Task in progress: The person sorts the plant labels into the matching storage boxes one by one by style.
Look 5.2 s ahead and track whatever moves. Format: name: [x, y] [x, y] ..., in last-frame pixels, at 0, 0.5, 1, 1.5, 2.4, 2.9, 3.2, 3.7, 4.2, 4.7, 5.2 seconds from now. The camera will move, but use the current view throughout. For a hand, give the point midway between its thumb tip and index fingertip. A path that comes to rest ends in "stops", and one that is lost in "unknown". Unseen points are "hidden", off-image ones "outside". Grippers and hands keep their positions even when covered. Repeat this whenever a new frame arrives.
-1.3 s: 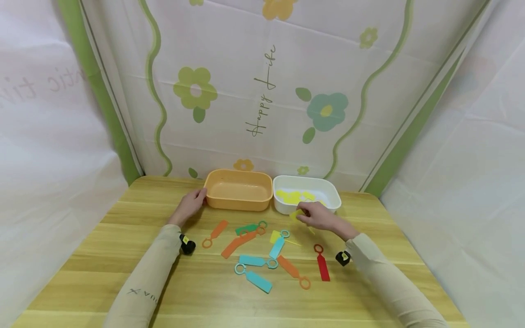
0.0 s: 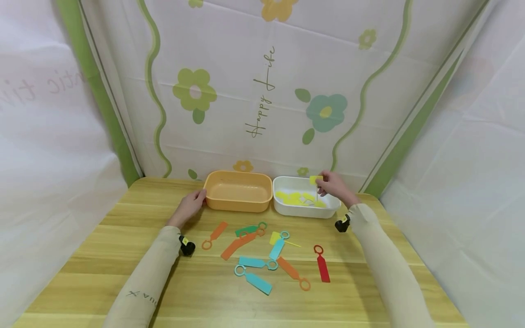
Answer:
yellow T-shaped plant label: [316, 181] [319, 183] [317, 201] hidden hidden hidden hidden hidden hidden hidden hidden
yellow T-shaped plant label: [276, 239] [276, 239] [276, 239] [276, 239] [276, 239] [276, 239] [276, 239] [275, 238] [277, 234] [276, 224] [278, 210]
light blue ring-top plant label: [279, 246] [279, 246] [279, 246] [279, 246] [279, 246] [279, 246] [279, 246] [279, 246] [280, 246] [280, 237] [283, 220]
right hand: [317, 182] [321, 185] [325, 184] [317, 187] [299, 228] [291, 243] [289, 245] [290, 245] [289, 242] [289, 230] [291, 216]

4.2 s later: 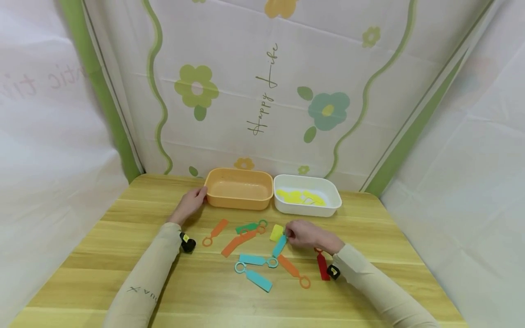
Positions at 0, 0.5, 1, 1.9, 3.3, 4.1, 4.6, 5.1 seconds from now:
yellow T-shaped plant label: [277, 232] [277, 222] [279, 208] [266, 225] [282, 194] [303, 186] hidden hidden
light blue ring-top plant label: [281, 244] [281, 235] [284, 218] hidden [271, 226] stops
right hand: [290, 241] [290, 229] [292, 214] [280, 227] [293, 201] [312, 193] stops

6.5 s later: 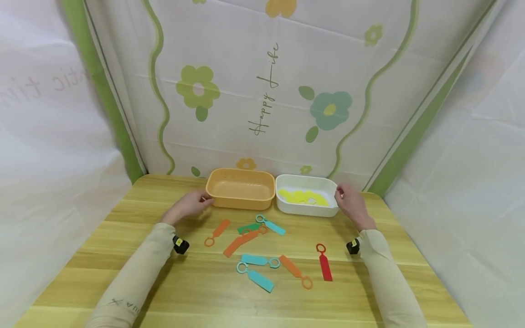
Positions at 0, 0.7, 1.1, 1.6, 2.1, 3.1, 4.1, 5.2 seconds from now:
left hand: [212, 202] [224, 218] [221, 226] [219, 236] [211, 242] [206, 240] [203, 236] [209, 239]

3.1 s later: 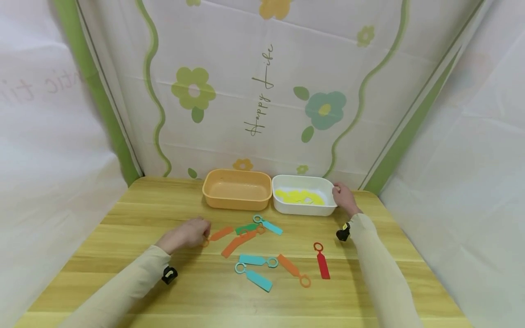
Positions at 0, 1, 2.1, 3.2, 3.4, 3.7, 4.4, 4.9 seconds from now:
orange ring-top plant label: [219, 235] [219, 233] [222, 234] [228, 212] [226, 207] [228, 196] [220, 192] [229, 190]
left hand: [204, 241] [200, 237] [207, 239] [213, 211] [212, 203] [212, 194] [211, 188] [220, 183]

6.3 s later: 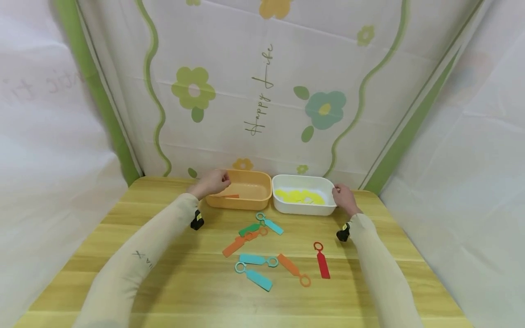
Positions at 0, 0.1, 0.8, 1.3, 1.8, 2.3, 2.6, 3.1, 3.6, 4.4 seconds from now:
left hand: [230, 183] [233, 184] [254, 199] [258, 214] [268, 221] [273, 224] [272, 226] [273, 228] [273, 227] [269, 216]

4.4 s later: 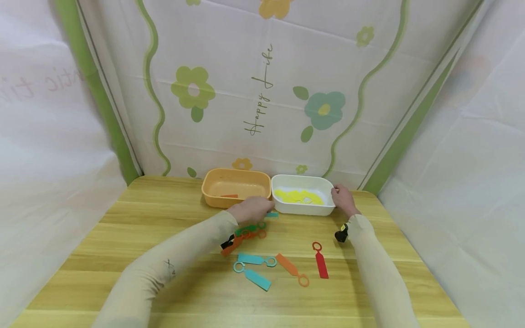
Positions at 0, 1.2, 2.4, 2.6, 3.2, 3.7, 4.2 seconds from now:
light blue ring-top plant label: [271, 215] [247, 191] [236, 195] stops
left hand: [268, 216] [243, 189] [235, 186] [239, 186] [245, 201] [249, 222] [246, 236]

